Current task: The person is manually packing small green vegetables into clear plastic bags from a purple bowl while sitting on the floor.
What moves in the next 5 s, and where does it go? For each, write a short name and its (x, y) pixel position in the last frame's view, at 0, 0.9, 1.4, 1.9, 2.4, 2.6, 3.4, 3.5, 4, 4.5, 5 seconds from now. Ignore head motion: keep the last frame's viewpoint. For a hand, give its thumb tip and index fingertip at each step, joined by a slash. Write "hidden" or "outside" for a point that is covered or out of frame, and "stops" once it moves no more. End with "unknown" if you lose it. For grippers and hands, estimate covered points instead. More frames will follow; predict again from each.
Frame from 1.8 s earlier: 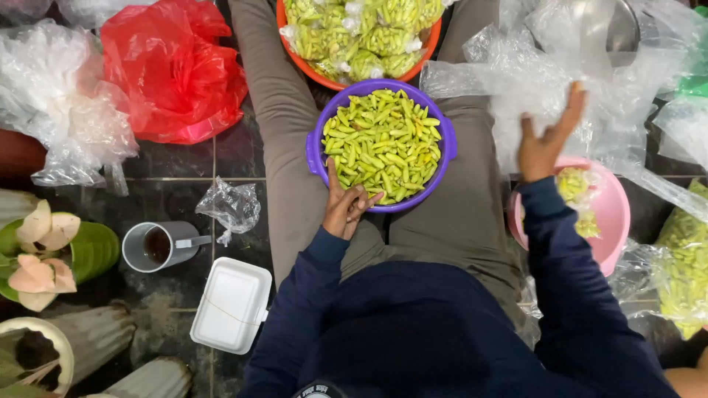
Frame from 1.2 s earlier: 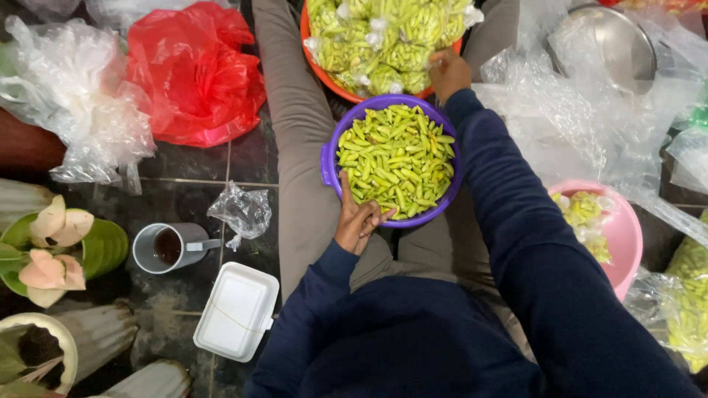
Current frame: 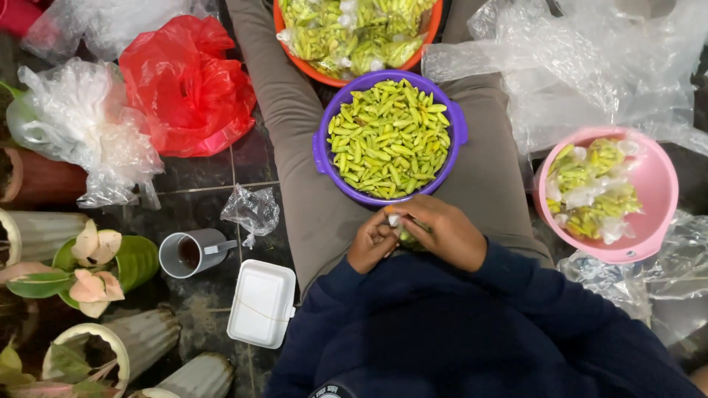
clear bag of green chilies: (407, 231) (408, 232) (435, 219) (440, 169) (430, 162) (431, 163) (409, 125) (398, 129) (397, 96) (399, 102) (432, 67)
left hand: (397, 234)/(399, 206) (367, 234)/(373, 242) (357, 213)/(363, 210) (364, 184)/(378, 154) (374, 181)/(386, 151) (370, 175)/(377, 179) (362, 185)/(353, 150) (369, 188)/(359, 151) (380, 186)/(366, 152) (382, 184)/(366, 151) (387, 184)/(366, 152)
right hand: (402, 223)/(389, 207) (415, 264)/(401, 211) (473, 238)/(465, 200) (499, 161)/(491, 150) (491, 154)/(490, 147) (499, 151)/(501, 144) (445, 88)/(449, 87) (431, 87)/(432, 87) (452, 18)/(462, 6) (433, 26)/(442, 23) outside

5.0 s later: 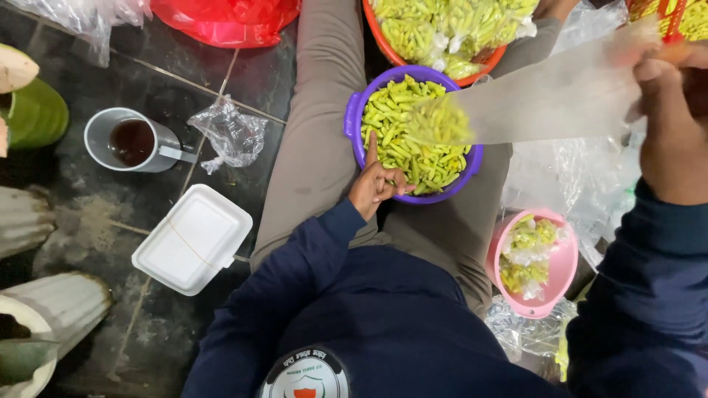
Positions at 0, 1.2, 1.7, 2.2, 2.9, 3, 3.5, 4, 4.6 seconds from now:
clear bag of green chilies: (531, 99) (448, 149) (457, 154) (478, 134) (441, 163) (449, 160) (488, 141) hidden hidden
right hand: (655, 66)/(668, 61) (431, 141)/(439, 103) (454, 148)/(457, 121) (481, 112)/(468, 100) (442, 193)/(458, 151) (454, 187)/(459, 158) (503, 125)/(491, 110) (577, 150)/(605, 122) (448, 208)/(441, 210)

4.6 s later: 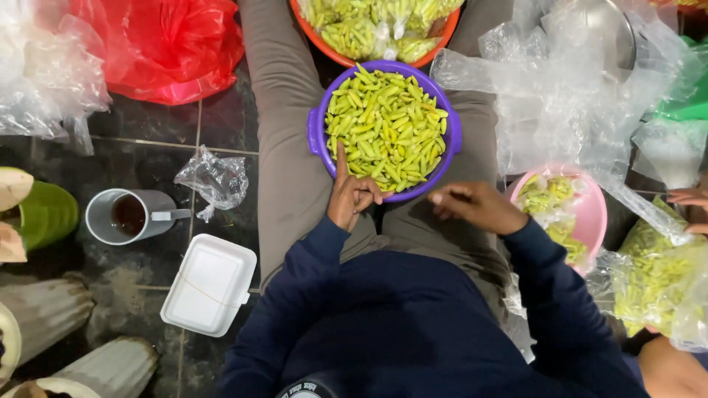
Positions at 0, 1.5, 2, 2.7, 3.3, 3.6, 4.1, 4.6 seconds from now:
purple plastic colander bowl: (385, 130) (408, 175) (385, 180) (378, 172) (389, 176) (387, 178) (373, 174) (372, 180)
left hand: (359, 175)/(341, 142) (301, 195)/(282, 160) (299, 134)/(314, 115) (305, 122)/(322, 117) (311, 127)/(324, 124) (308, 128)/(320, 131) (305, 124)/(314, 129) (301, 123)/(308, 125)
right hand: (437, 199)/(433, 201) (438, 122)/(431, 117) (435, 132)/(424, 126) (360, 109)/(348, 93) (412, 90)/(416, 86) (438, 98)/(434, 92) (424, 127)/(421, 130) (423, 147)/(419, 143)

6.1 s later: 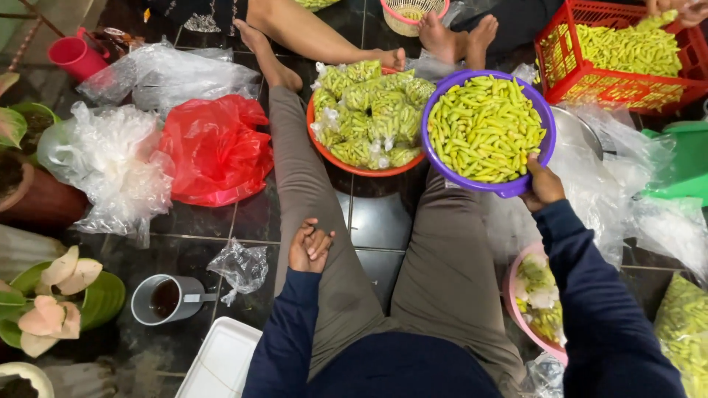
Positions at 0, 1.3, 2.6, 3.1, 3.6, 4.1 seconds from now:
purple plastic colander bowl: (488, 132) (445, 47) hidden hidden hidden hidden
left hand: (311, 229)/(311, 221) (307, 229)/(312, 222) (323, 235)/(329, 228) (336, 227)/(344, 223) (338, 226)/(346, 222) (338, 222)/(345, 217)
right hand: (533, 152)/(526, 156) (486, 71)/(475, 78) (383, 192)/(375, 184) (411, 239)/(409, 230) (414, 238)/(411, 231) (520, 281)/(530, 266)

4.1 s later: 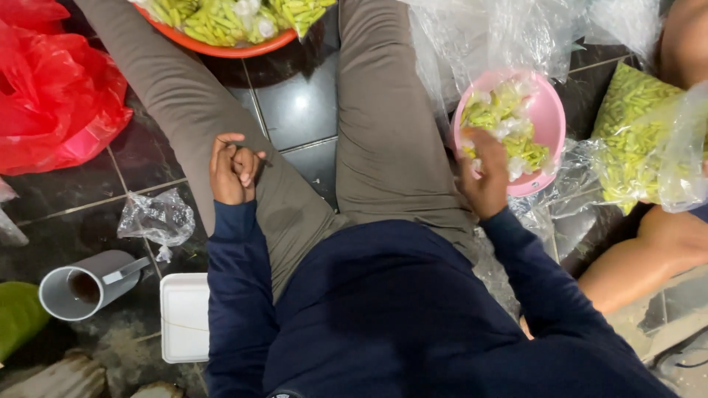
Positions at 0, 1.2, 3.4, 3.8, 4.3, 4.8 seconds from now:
pink plastic bowl: (510, 132) (424, 77) (550, 146) stops
bunch of small tied chili packets: (504, 128) (436, 75) outside stops
left hand: (232, 148)/(238, 137) (236, 157)/(246, 150) (253, 162)/(269, 155) (269, 169)/(287, 167) (260, 181)/(278, 176) (266, 188)/(277, 179)
right hand: (460, 152)/(468, 133) (500, 86)/(484, 65) (532, 175)/(511, 176) (437, 145)/(429, 132) (325, 49)/(330, 21) (364, 35)/(356, 14)

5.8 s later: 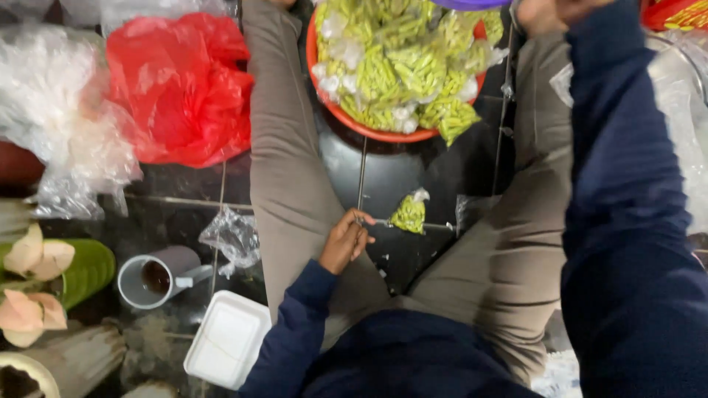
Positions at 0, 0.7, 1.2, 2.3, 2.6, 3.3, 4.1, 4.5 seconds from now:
purple plastic colander bowl: hidden (433, 254) (429, 255) (424, 201) (423, 198) (423, 212) (407, 205) (397, 193)
small knotted bag of green chilies: (409, 213) hidden hidden (475, 120) (463, 122) (443, 125) (416, 207) (371, 205)
left hand: (357, 224)/(372, 220) (356, 203)/(361, 195) (357, 207)/(367, 193) (363, 198)/(363, 189) (360, 198)/(365, 192) (359, 209)/(363, 206) (351, 212)/(359, 211) (347, 211)/(355, 206)

